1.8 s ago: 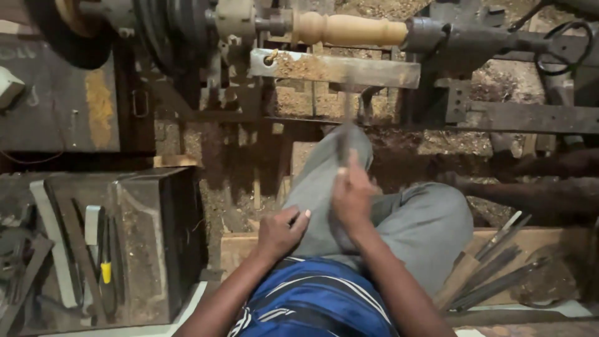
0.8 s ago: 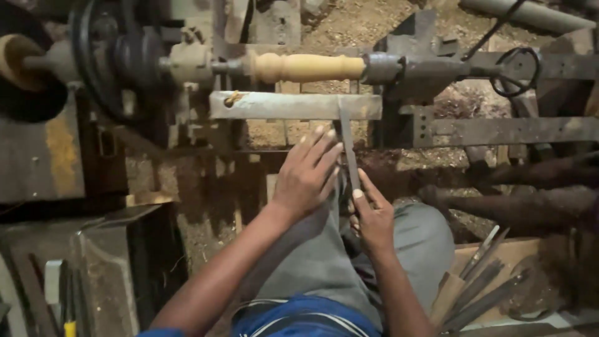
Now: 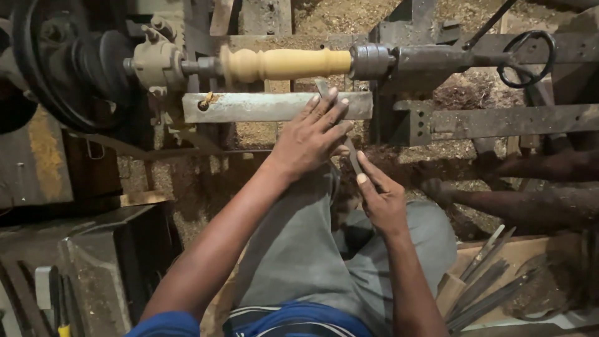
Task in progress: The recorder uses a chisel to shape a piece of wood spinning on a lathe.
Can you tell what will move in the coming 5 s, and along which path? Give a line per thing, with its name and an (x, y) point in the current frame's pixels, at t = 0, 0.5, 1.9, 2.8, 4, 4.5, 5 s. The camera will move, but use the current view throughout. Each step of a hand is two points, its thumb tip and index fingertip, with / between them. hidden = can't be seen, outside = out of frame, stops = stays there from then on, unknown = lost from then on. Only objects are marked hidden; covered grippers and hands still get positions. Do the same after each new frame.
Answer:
flat steel chisel: (346, 142) (346, 144) (343, 146) (339, 145) (335, 144) (331, 145) (327, 145)
left hand: (345, 152)/(348, 122) (345, 152)/(347, 123) (339, 152)/(341, 125) (338, 153)/(338, 125) (331, 151)/(332, 124) (329, 153)/(329, 126) (327, 152)/(325, 125)
right hand: (361, 178)/(361, 156) (360, 179)/(362, 157) (355, 180)/(356, 157) (351, 179)/(353, 157) (346, 179)/(348, 156) (342, 180)/(344, 157) (337, 181)/(340, 157)

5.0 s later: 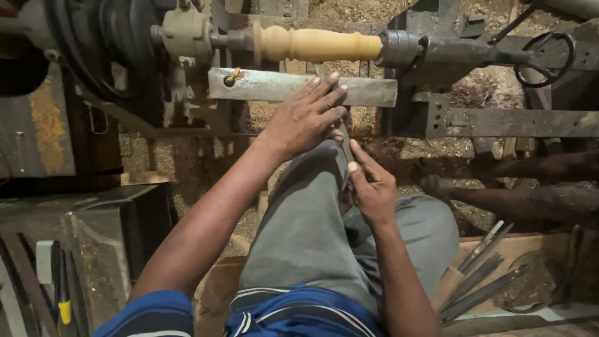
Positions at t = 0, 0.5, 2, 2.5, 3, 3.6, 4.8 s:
flat steel chisel: (343, 129) (337, 129) (323, 131) (315, 131) (308, 131) (300, 130) (307, 130)
left hand: (342, 137)/(342, 109) (336, 137)/(337, 109) (327, 123)/(328, 106) (315, 114)/(315, 110) (320, 112)/(308, 112) (315, 111)/(300, 110) (320, 114)/(310, 111)
right hand: (351, 166)/(354, 142) (344, 166)/(348, 143) (328, 169)/(334, 144) (316, 172)/(324, 147) (301, 173)/(314, 146) (291, 172)/(306, 144) (303, 173)/(315, 146)

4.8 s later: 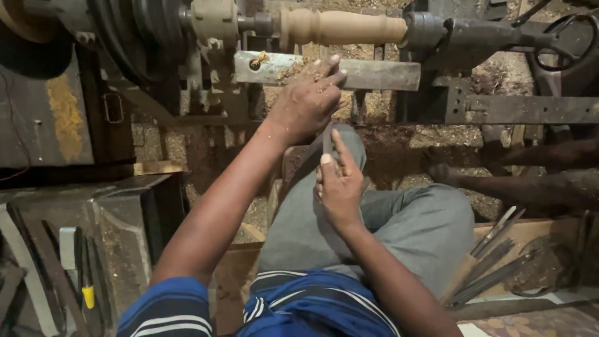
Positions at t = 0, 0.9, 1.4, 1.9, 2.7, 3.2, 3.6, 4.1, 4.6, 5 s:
flat steel chisel: (328, 117) (348, 114) (356, 114) (365, 113) (382, 117) (349, 152) (326, 120) (346, 120) (350, 106) (349, 106)
left hand: (341, 101)/(331, 97) (359, 95)/(350, 95) (370, 96)/(356, 97) (379, 95)/(364, 96) (369, 169)/(360, 136) (371, 166)/(368, 154) (329, 116)/(328, 119) (342, 124)/(348, 98) (347, 113)/(348, 87) (351, 118)/(351, 88)
right hand: (324, 159)/(334, 133) (351, 154)/(356, 128) (362, 153)/(364, 126) (371, 152)/(374, 126) (385, 164)/(395, 138) (398, 174)/(432, 131) (334, 172)/(338, 150) (366, 150)/(360, 129) (368, 135)/(361, 116) (364, 136)/(358, 115)

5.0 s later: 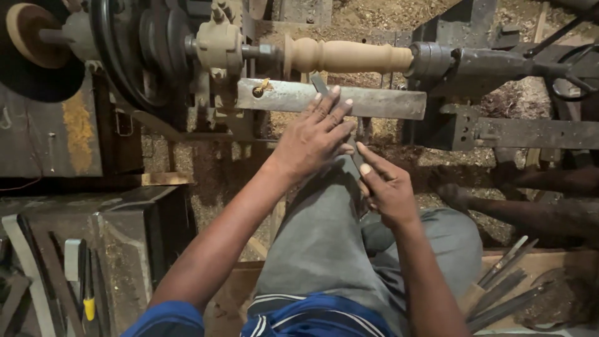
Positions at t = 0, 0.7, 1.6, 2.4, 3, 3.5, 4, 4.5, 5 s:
flat steel chisel: (348, 139) (334, 139) (327, 143) (315, 140) (322, 139) (335, 140) (341, 140) (343, 141) (331, 140)
left hand: (350, 152)/(351, 122) (340, 136)/(337, 128) (336, 136)/(328, 131) (325, 132)/(319, 128) (333, 133)/(325, 130) (340, 133)/(336, 126) (350, 130)/(347, 123) (351, 130)/(347, 125) (337, 132)/(336, 122)
right hand: (363, 170)/(358, 147) (342, 178)/(343, 154) (326, 181)/(332, 155) (307, 178)/(318, 154) (322, 180)/(327, 154) (337, 178)/(340, 152) (351, 177)/(351, 151) (352, 177)/(352, 151) (329, 180)/(334, 153)

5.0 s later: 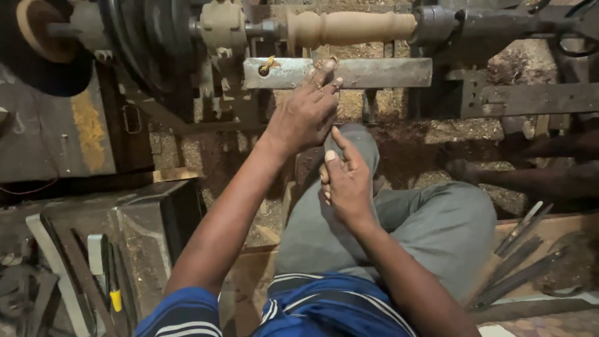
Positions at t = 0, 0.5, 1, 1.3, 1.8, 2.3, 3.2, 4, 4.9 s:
flat steel chisel: (328, 116) (321, 118) (290, 152) (335, 144) (309, 130) (314, 128) (297, 115) (290, 115) (291, 114)
left hand: (333, 108)/(331, 98) (329, 110)/(324, 106) (325, 192)/(356, 157) (357, 146)/(361, 134) (318, 127)/(289, 94) (311, 116)/(301, 93) (304, 106)/(288, 77) (296, 106)/(289, 78) (294, 103)/(284, 77)
right hand: (328, 155)/(332, 130) (321, 155)/(326, 131) (343, 200)/(338, 190) (469, 177)/(427, 148) (333, 174)/(331, 165) (315, 177)/(332, 156) (293, 155)/(292, 163) (280, 152)/(278, 160) (284, 154)/(282, 164)

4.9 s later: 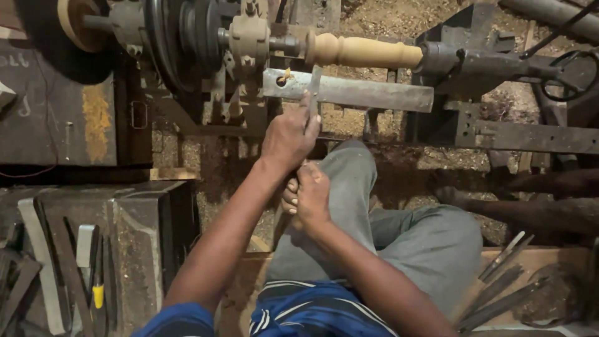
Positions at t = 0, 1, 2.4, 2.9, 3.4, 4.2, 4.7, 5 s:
flat steel chisel: (312, 126) (331, 122) (355, 116) (363, 113) (367, 114) (372, 112) (364, 112) (357, 116)
left hand: (316, 117)/(308, 92) (333, 106)/(319, 77) (347, 101)/(329, 78) (355, 99)/(329, 79) (357, 100)/(330, 80) (358, 97)/(334, 77) (355, 97)/(334, 72) (350, 98)/(332, 75)
right hand: (301, 163)/(298, 173) (337, 157)/(327, 168) (373, 145)/(369, 159) (385, 137)/(383, 154) (390, 134)/(388, 150) (393, 132)/(390, 149) (381, 137)/(377, 154) (371, 143)/(366, 159)

